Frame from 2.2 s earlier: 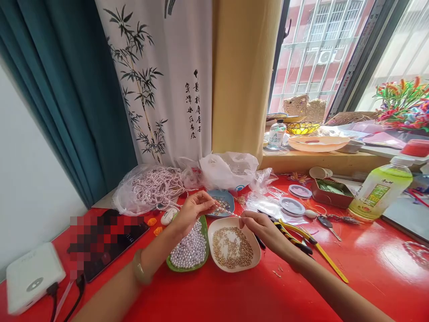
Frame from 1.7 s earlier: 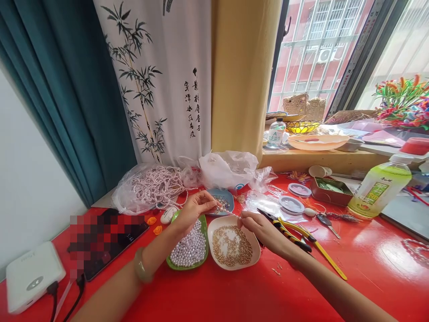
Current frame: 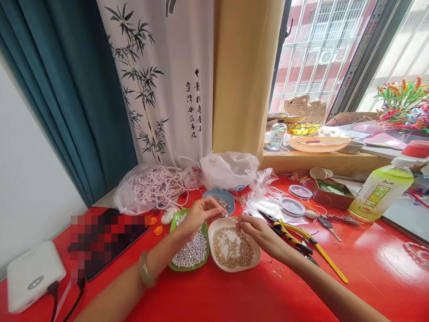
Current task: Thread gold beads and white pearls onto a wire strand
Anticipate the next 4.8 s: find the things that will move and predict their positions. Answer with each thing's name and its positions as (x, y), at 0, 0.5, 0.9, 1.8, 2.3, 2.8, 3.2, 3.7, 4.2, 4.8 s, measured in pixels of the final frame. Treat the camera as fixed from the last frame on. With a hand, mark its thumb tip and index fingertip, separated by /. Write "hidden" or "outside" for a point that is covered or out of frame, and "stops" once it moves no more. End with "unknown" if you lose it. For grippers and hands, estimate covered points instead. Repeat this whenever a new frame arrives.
beaded wire strand: (234, 219) (233, 220) (235, 220) (235, 226) (237, 228) (240, 230) (239, 231) (245, 236) (260, 248) (244, 235)
left hand: (224, 209)/(219, 211) (225, 211)/(221, 214) (227, 213)/(222, 215) (231, 218)/(225, 219) (233, 221)/(229, 223) (235, 223)/(232, 225) (234, 224)/(231, 225) (239, 237)/(240, 237) (230, 270)/(233, 264) (229, 224)/(229, 225)
right hand: (242, 222)/(241, 233) (241, 223)/(237, 234) (243, 225)/(245, 235) (243, 228)/(240, 237) (242, 230)/(237, 238) (242, 230)/(242, 242) (241, 227)/(240, 243) (235, 225)/(234, 230) (243, 215)/(244, 220) (241, 224)/(242, 232)

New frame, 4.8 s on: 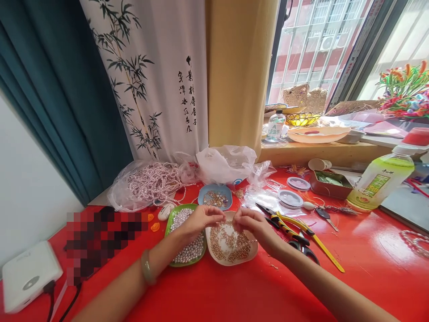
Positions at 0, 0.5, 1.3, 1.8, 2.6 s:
beaded wire strand: (240, 230) (231, 241) (233, 240) (247, 231) (247, 227)
left hand: (225, 219)/(225, 219) (226, 220)/(225, 217) (226, 221)/(225, 215) (234, 206)/(233, 206) (225, 191)/(223, 194)
right hand: (237, 219)/(238, 226) (227, 228)/(233, 238) (227, 224)/(229, 234) (233, 211)/(232, 214) (230, 212)/(232, 218)

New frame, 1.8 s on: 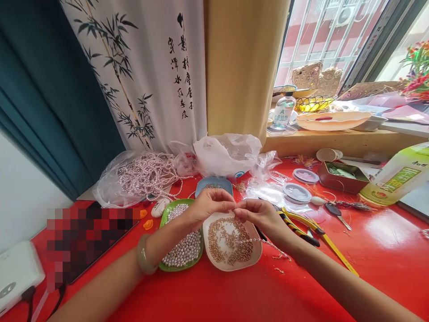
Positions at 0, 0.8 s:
left hand: (237, 206)/(235, 205) (226, 188)/(223, 190)

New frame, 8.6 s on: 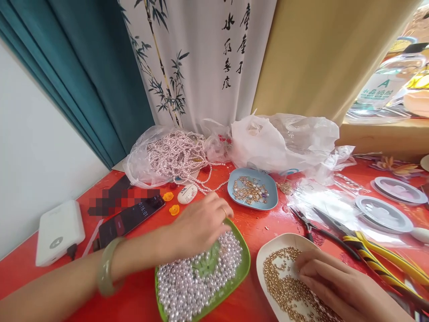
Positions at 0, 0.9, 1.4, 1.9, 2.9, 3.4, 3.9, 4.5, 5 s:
beaded wire strand: hidden hidden hidden hidden hidden hidden (391, 314) (392, 301) (401, 318)
green tray of pearls: (200, 271) (201, 274) (201, 274) (201, 274) (154, 263) (180, 246) stops
blue tray of findings: (253, 190) (257, 198) (250, 220) (239, 242) (238, 242) (247, 283) (251, 288) stops
left hand: (230, 225)/(230, 220) (255, 225)/(256, 228) (240, 248)/(244, 258) (223, 269)/(233, 280) (154, 223)/(153, 229) (174, 212)/(172, 217) (201, 218)/(201, 217) (250, 253)/(257, 260) (257, 247)/(260, 251)

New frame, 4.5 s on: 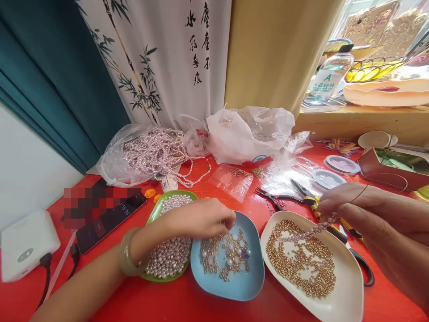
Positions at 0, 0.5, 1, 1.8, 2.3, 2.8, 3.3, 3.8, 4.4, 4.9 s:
beaded wire strand: (310, 233) (312, 242) (322, 243) (320, 248) (361, 253) outside hidden hidden hidden hidden
left hand: (225, 228)/(231, 233) (229, 221)/(234, 225) (227, 218)/(231, 225) (230, 217)/(228, 222) (231, 209)/(234, 209) (229, 199)/(230, 195) (276, 225)/(274, 220) (293, 170)/(293, 171) (264, 136)/(266, 136) (362, 147)/(359, 144)
right hand: (335, 208)/(329, 211) (338, 213)/(334, 216) (348, 208)/(336, 208) (334, 213)/(323, 212) (392, 208)/(381, 205) outside unknown

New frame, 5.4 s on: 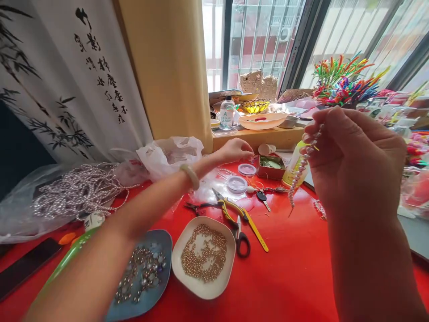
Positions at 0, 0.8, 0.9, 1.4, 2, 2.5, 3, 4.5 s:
beaded wire strand: (300, 170) (120, 194) (120, 199) (110, 207) (114, 198) (116, 197) stops
left hand: (246, 158)/(248, 159) (126, 173)/(135, 168) (128, 178)/(135, 173) (124, 188)/(132, 183) (121, 181)/(125, 177) (122, 181)/(127, 178) stops
right hand: (322, 116)/(313, 117) (129, 167)/(125, 166) (130, 173)/(126, 170) (126, 180)/(122, 180) (143, 243)/(134, 247) (147, 246)/(140, 248) (129, 232)/(132, 240) (107, 282)/(109, 281)

